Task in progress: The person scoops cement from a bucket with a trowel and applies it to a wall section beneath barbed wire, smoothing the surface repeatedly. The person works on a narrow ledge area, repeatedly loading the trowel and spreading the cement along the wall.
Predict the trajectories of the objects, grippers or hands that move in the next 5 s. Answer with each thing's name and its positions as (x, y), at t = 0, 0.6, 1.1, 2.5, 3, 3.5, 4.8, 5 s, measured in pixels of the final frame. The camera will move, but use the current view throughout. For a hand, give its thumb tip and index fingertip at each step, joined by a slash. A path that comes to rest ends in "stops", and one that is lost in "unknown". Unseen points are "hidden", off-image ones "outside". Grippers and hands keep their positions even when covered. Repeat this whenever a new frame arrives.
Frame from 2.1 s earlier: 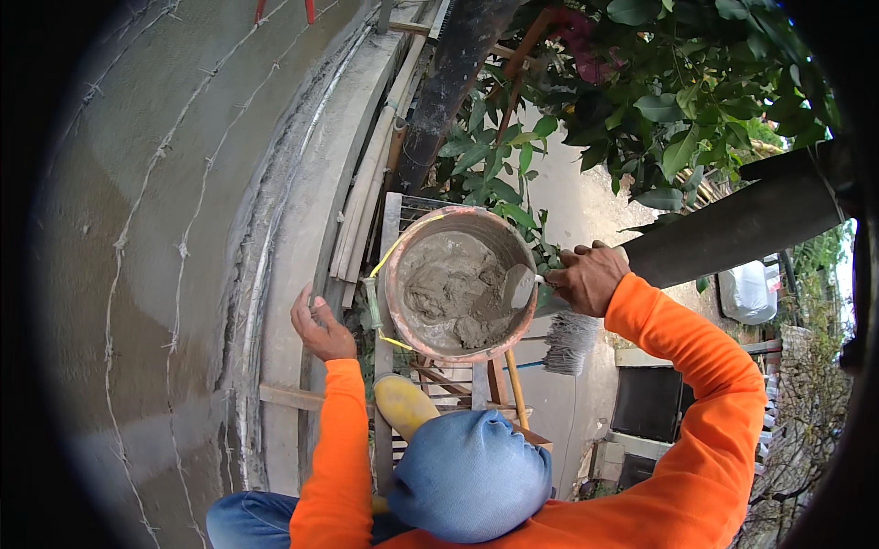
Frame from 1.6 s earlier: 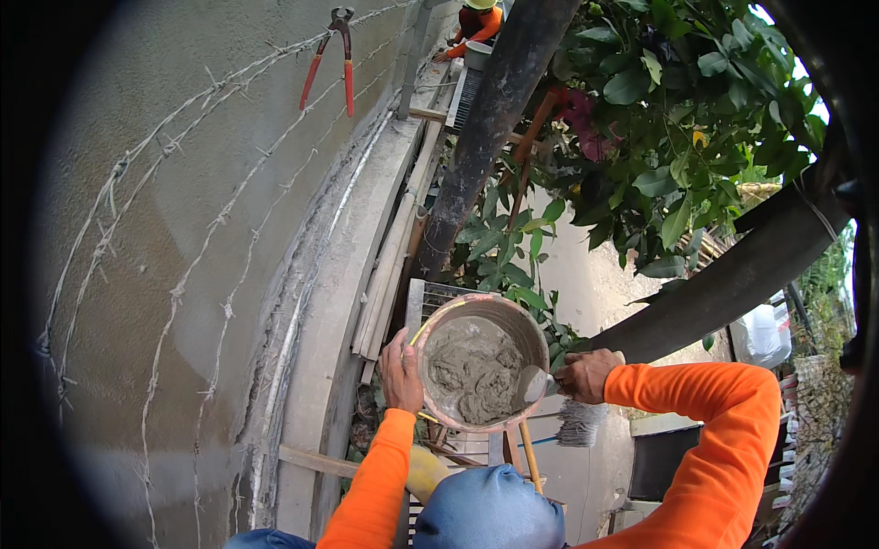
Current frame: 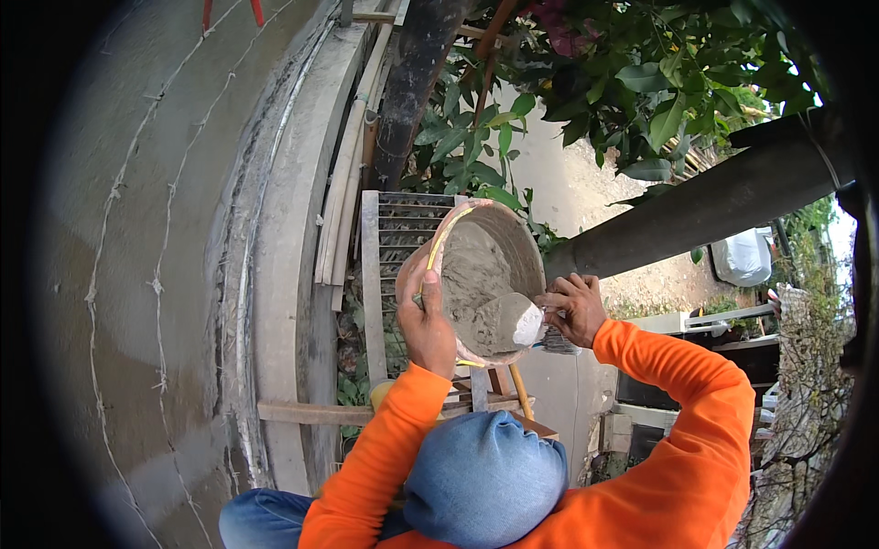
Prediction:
steel trowel with wooden handle: (525, 324) (523, 272) (310, 239) (238, 348) (231, 324) (244, 319) (229, 324) (350, 244)
cement bucket with yellow handle: (471, 283) (442, 296) (436, 305) stops
left hand: (426, 272)/(432, 257) (356, 299)/(371, 283) (260, 404)/(227, 399) (287, 406)/(259, 393) (287, 406)/(260, 393) (289, 406)/(261, 394) (282, 406)/(252, 397) (269, 401)/(240, 397)
right hand: (543, 322)/(538, 304) (535, 292)/(531, 277) (337, 243)/(322, 231) (245, 352)/(248, 334) (240, 330)/(242, 311) (258, 323)/(261, 306) (242, 333)/(245, 307) (401, 252)/(403, 228)

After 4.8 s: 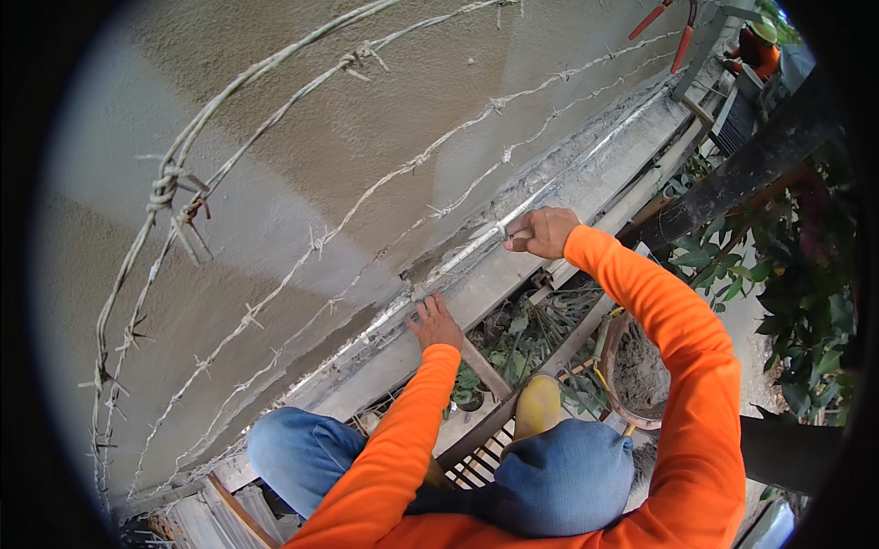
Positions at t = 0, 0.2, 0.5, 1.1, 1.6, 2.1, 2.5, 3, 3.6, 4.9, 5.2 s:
steel trowel with wooden handle: (501, 233) (658, 268) (686, 372) (661, 399) (673, 397) (605, 253) (502, 227) (502, 235) (491, 227) (699, 389) (673, 392)
left hand: (446, 321)/(431, 293) (442, 309)/(424, 284) (438, 289)/(421, 262) (443, 295)/(423, 271) (445, 297)/(427, 275) (456, 309)/(439, 286) (462, 313)/(444, 289) (462, 312)/(447, 289) (463, 314)/(448, 292) (451, 301)/(433, 283) (449, 299)/(432, 282)
right hand: (511, 248)/(519, 235) (687, 300)/(690, 288) (701, 396)/(706, 398) (684, 398)/(682, 385) (677, 413)/(681, 395) (622, 268)/(621, 252) (506, 233)/(515, 225) (505, 241)/(515, 240) (496, 236)/(502, 229) (717, 402)/(719, 387) (693, 395)/(691, 384)

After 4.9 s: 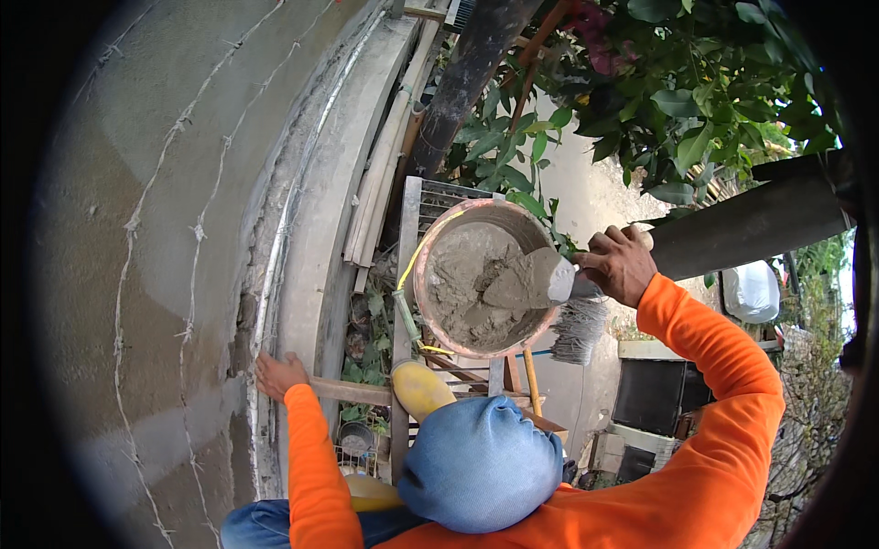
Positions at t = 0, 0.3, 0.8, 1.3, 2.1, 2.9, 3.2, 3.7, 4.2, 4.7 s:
steel trowel with wooden handle: (555, 276) (533, 290) (529, 301) (384, 225) (259, 246) (262, 240) (259, 246) (265, 237) (257, 271) (260, 248)
left hand: (286, 357)/(261, 354) (284, 357)/(260, 354) (283, 358)/(259, 355) (296, 358)/(271, 351) (307, 358)/(278, 350) stops
right hand: (583, 275)/(575, 260) (556, 278)/(545, 271) (547, 304)/(539, 294) (412, 230)/(406, 219) (266, 240)/(267, 227) (267, 236)/(274, 226) (263, 247)/(270, 233) (272, 241)/(277, 226) (263, 272)/(269, 255) (268, 252)/(274, 237)

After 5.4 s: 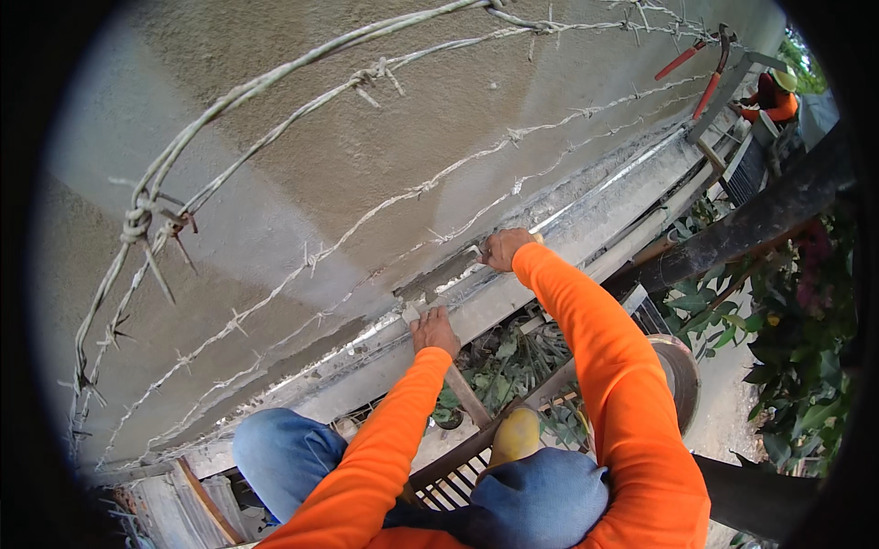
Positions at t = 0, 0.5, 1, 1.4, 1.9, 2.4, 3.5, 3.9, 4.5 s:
steel trowel with wooden handle: (477, 251) (466, 258) (468, 261) (466, 258) (501, 241) (499, 239) (609, 271) (668, 418) (672, 402)
left hand: (453, 338)/(443, 313) (452, 338)/(443, 313) (452, 337)/(444, 312) (452, 337)/(444, 311) (451, 337)/(443, 311) (452, 338)/(441, 311) (443, 332)/(433, 306) stops
right hand: (482, 260)/(490, 253) (474, 268)/(482, 261) (474, 270)/(484, 262) (469, 263)/(479, 258) (505, 244)/(514, 239) (503, 241)/(511, 237) (640, 297)/(645, 284) (685, 430)/(688, 419) (675, 415)/(677, 408)

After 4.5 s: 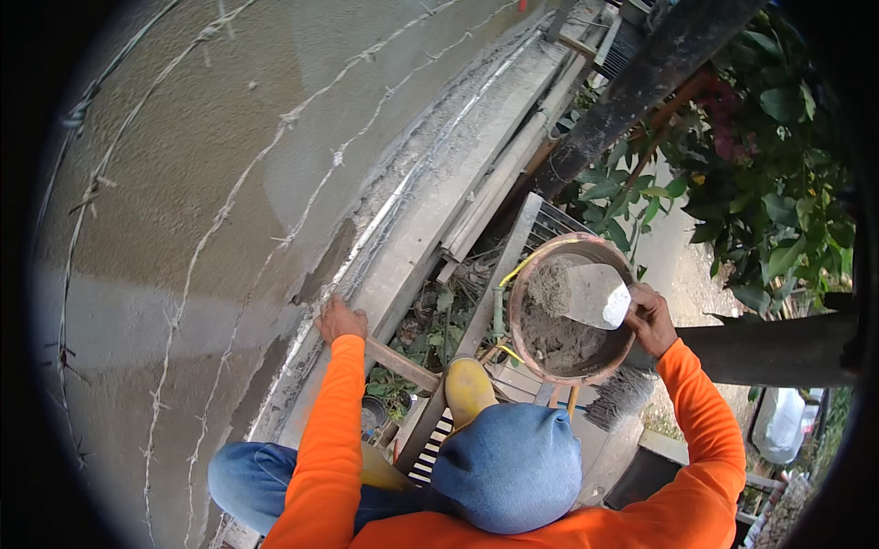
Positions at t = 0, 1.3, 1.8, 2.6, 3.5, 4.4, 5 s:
steel trowel with wooden handle: (606, 298) (353, 255) (334, 257) (344, 255) (339, 252) (347, 244) (339, 241)
right hand: (614, 310)/(615, 301) (355, 261)/(365, 251) (338, 263)/(351, 250) (348, 261)/(361, 247) (345, 257)/(356, 244) (354, 247)/(365, 234) (346, 245)/(360, 237)

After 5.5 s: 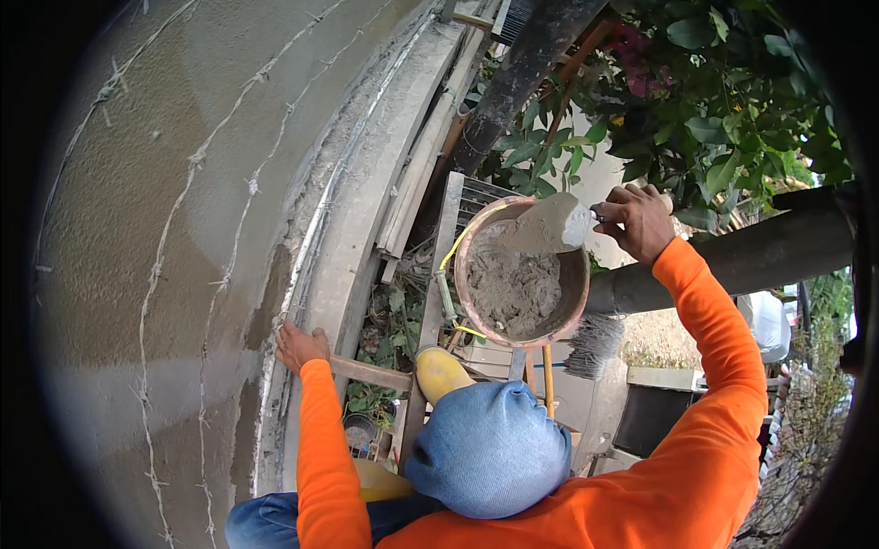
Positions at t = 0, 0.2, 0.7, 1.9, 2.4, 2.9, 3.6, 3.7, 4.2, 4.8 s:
steel trowel with wooden handle: (569, 224) (558, 263) (562, 269) (291, 234) (301, 245) (294, 246) (293, 242) (292, 244) (331, 288) (281, 407)
left hand: (315, 333)/(287, 323) (312, 333)/(283, 323) (308, 333)/(281, 322) (329, 335)/(304, 322) stops
right hand: (596, 229)/(592, 212) (586, 259)/(578, 247) (574, 285)/(571, 271) (301, 241)/(304, 227) (313, 248)/(312, 237) (306, 250)/(307, 240) (302, 248)/(304, 235) (308, 253)/(310, 237) (339, 300)/(357, 300) (273, 365)/(273, 376)

